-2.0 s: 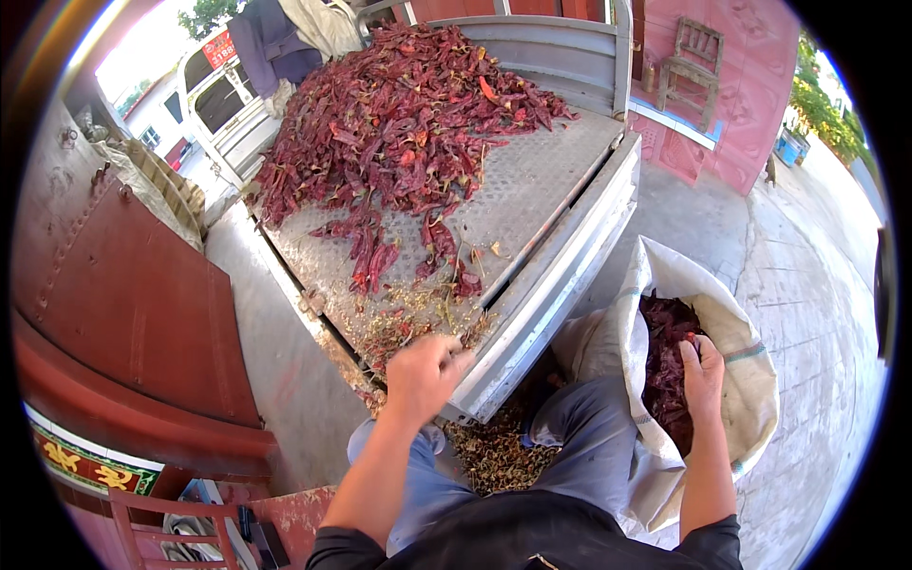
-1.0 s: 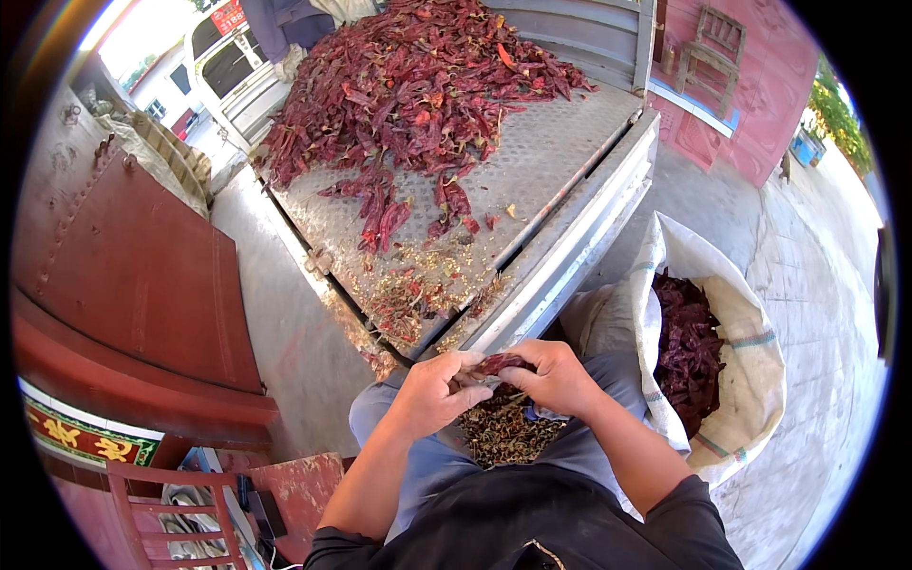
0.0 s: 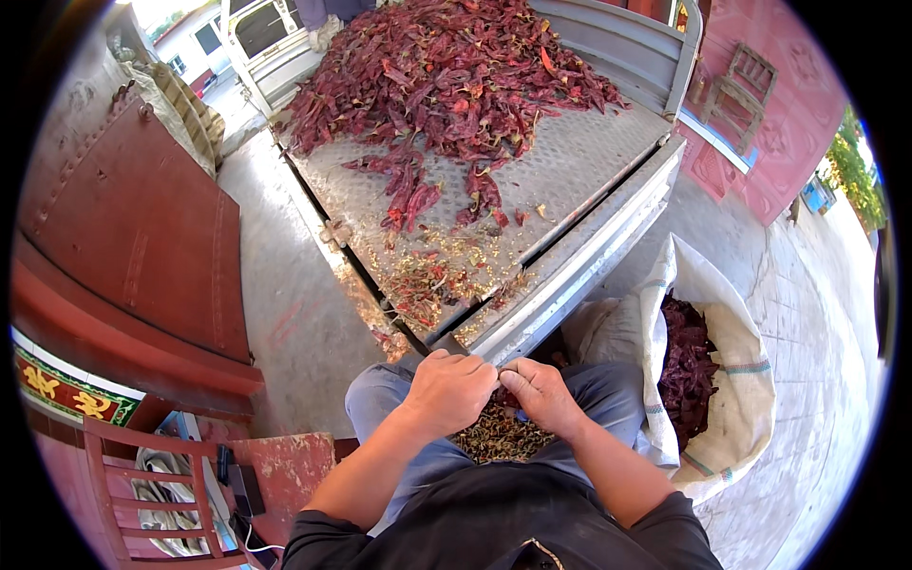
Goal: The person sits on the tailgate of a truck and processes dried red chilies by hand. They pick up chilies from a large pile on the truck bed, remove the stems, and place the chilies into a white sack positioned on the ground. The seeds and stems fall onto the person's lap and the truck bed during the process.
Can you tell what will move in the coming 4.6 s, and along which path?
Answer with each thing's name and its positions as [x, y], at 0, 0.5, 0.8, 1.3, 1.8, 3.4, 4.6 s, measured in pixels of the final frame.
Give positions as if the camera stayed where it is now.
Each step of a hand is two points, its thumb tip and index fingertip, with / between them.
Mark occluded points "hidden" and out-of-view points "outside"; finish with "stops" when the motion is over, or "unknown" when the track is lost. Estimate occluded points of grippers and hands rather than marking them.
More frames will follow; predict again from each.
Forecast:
dark red dried chili: [503, 388] [560, 361] [594, 389] [593, 403] hidden [564, 344] hidden
long red dried chili: hidden hidden hidden [438, 221] [470, 260] [533, 322] [510, 431]
left hand: [487, 388]/[479, 388] [495, 416]/[480, 415] [472, 394]/[458, 391] [427, 235]/[421, 222] [459, 282]/[457, 278] [497, 358]/[497, 344] [501, 387]/[489, 388]
right hand: [501, 378]/[499, 386] [558, 338]/[551, 348] [593, 373]/[593, 372] [591, 384]/[592, 386] [555, 341]/[550, 339] [572, 300]/[552, 307] [514, 377]/[513, 391]

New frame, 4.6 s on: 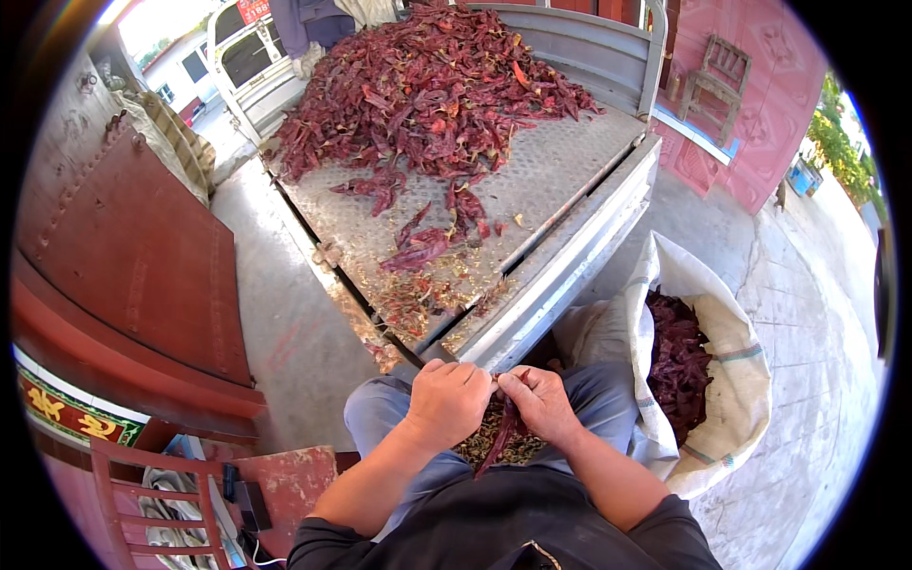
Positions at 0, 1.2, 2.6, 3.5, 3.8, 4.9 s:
dark red dried chili: [409, 259] [423, 244] hidden [555, 388] [560, 403] hidden
dark red dried chili: [428, 239] [428, 239] [428, 239] [428, 239] [428, 239] [534, 360]
left hand: [490, 390]/[478, 392] [414, 252]/[413, 227] [463, 365]/[461, 363] [487, 412]/[486, 407] [471, 375]/[458, 373] [483, 394]/[470, 389]
right hand: [502, 380]/[503, 394] [467, 555]/[447, 500] [508, 379]/[511, 371] [544, 337]/[538, 351] [543, 363]/[541, 360] [519, 372]/[516, 362]

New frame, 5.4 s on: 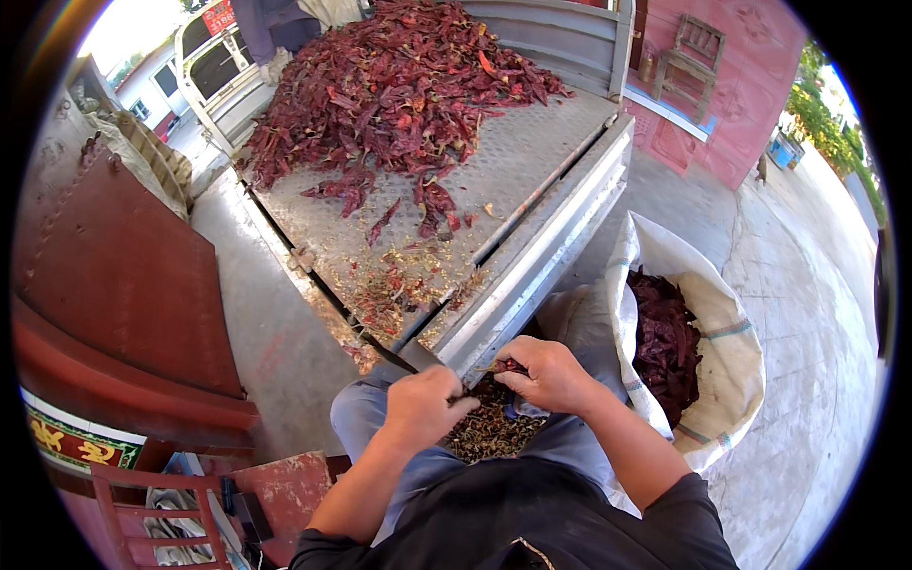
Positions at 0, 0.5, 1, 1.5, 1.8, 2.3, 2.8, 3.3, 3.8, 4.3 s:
dark red dried chili: [507, 368] [500, 386] [510, 371] [542, 388] [541, 376] [536, 351] hidden hidden hidden hidden
thin dried chili: [382, 221] [382, 221] [382, 221] [382, 221] [378, 214] [546, 306] hidden hidden hidden hidden
wrinkled dried chili: hidden hidden hidden hidden [431, 225] [431, 225] [425, 212] [397, 270] [455, 351] [521, 341]
left hand: [466, 398]/[459, 390] [467, 401]/[465, 396] [471, 394]/[458, 395] [374, 248]/[365, 250] [369, 245]/[367, 245] [464, 329]/[464, 323] [434, 226]/[424, 210] [381, 260]/[383, 252] [444, 316]/[451, 318] [459, 248]/[444, 248]
right hand: [501, 382]/[499, 364] [497, 399]/[501, 387] [512, 343]/[511, 359] [537, 367]/[542, 368] [532, 371]/[535, 368] [537, 305]/[536, 306] [683, 339]/[692, 328] [522, 324]/[521, 298] [473, 360]/[459, 331] [522, 345]/[524, 336]

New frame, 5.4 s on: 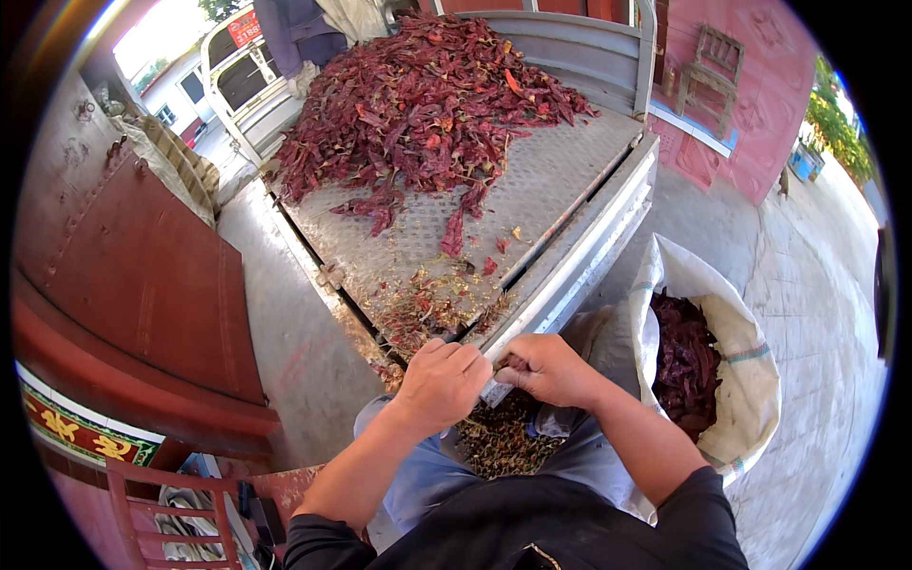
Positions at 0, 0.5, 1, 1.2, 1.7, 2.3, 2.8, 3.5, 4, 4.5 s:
small red chili piece: [489, 266] [489, 266] [489, 266] [489, 266] [488, 264] [502, 260] [470, 299] [526, 338] [679, 287] hidden
left hand: [478, 379]/[473, 378] [478, 333]/[476, 328] [448, 273]/[450, 270] [439, 282]/[445, 271] [451, 274]/[457, 271] [435, 268]/[440, 263] [459, 291]/[460, 290] [520, 352]/[509, 351] [525, 428]/[520, 421] [441, 263]/[430, 257]
right hand: [501, 378]/[505, 370] [680, 339]/[685, 329] [598, 325]/[601, 316] [528, 276]/[533, 268] [497, 267]/[504, 261] [508, 266]/[508, 267] [476, 297]/[478, 297] [536, 329]/[541, 329] [671, 301]/[675, 299] [688, 363]/[686, 355]

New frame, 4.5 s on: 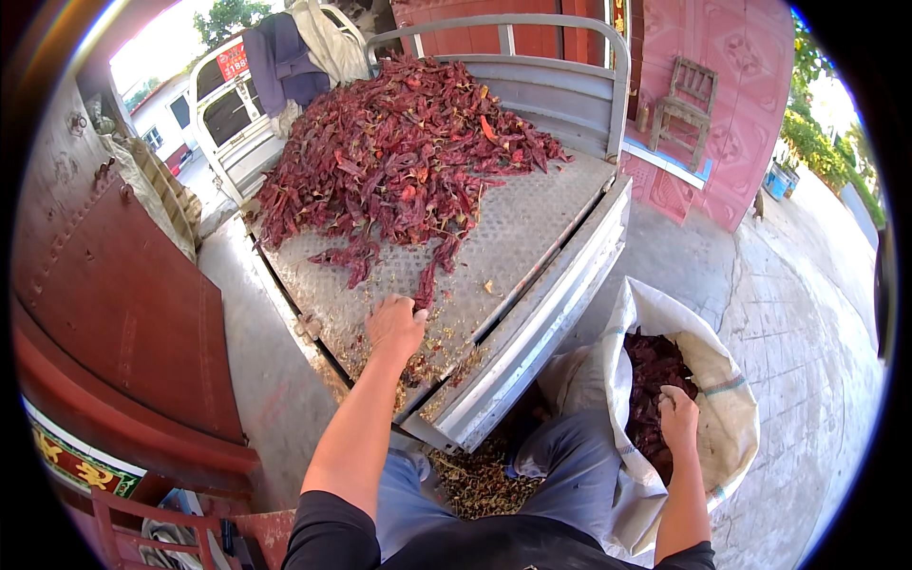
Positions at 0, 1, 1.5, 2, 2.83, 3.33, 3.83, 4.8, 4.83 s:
long red dried chili: [425, 286] [471, 430] [524, 452] hidden hidden hidden hidden hidden hidden
bunch of dried red chilies: [410, 208] [410, 208] [410, 208] [410, 208] [410, 208] [409, 217] [408, 278] [405, 285] [405, 285]
left hand: [420, 313]/[410, 307] [455, 437]/[448, 437] [488, 434]/[473, 437] [442, 442]/[440, 426] [337, 243]/[314, 238] [397, 205]/[386, 200] [395, 254]/[383, 243] [398, 411]/[386, 403] [412, 417]/[400, 409]
right hand: [667, 402]/[664, 394] [474, 436]/[484, 429] [539, 387]/[534, 401] [680, 384]/[680, 379] [511, 192]/[528, 188] [423, 187]/[439, 183] [414, 234]/[428, 221] [444, 419]/[443, 409] [433, 411]/[432, 399]

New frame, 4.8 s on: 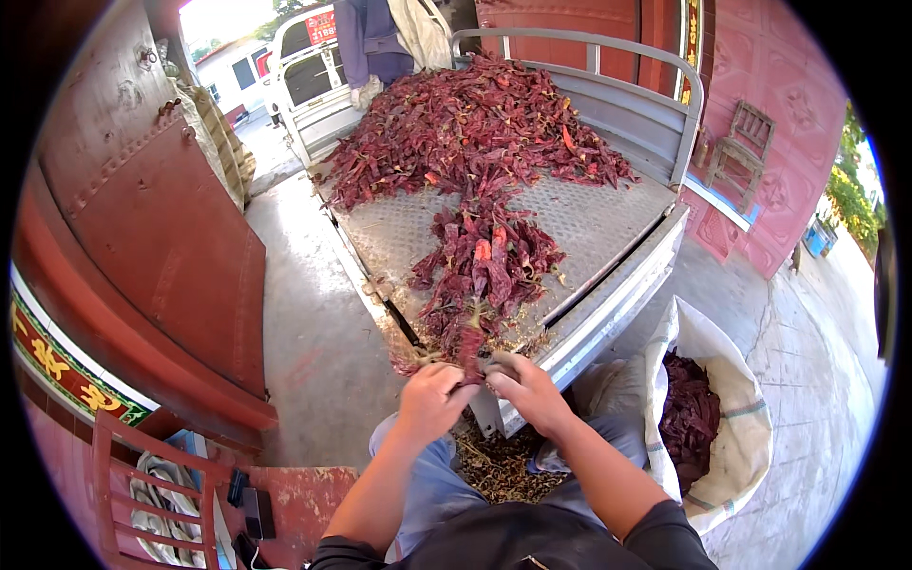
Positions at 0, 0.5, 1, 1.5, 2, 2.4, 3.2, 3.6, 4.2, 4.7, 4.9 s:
dried chili with green stem: [466, 351] [408, 372] [415, 370] [521, 339] [510, 432] [506, 422] [557, 421] [533, 361] [627, 368] hidden hidden
dark red dried chili: hidden hidden hidden hidden hidden hidden [431, 319] [513, 388] [610, 408] hidden hidden
left hand: [472, 387]/[462, 377] [466, 374]/[470, 368] [483, 386]/[483, 378] [466, 387]/[461, 369] [489, 440]/[491, 433] [488, 421]/[481, 421] [439, 334]/[432, 336] [493, 406]/[489, 404] [423, 335]/[415, 325] [429, 329]/[418, 322] [433, 326]/[420, 321]
right hand: [496, 382]/[492, 373] [487, 347]/[486, 345] [440, 352]/[446, 344] [513, 354]/[516, 346] [516, 442]/[518, 433] [503, 414]/[497, 422] [542, 417]/[545, 420] [523, 372]/[522, 361] [625, 379]/[624, 379] [665, 395]/[667, 387] [618, 396]/[618, 390]

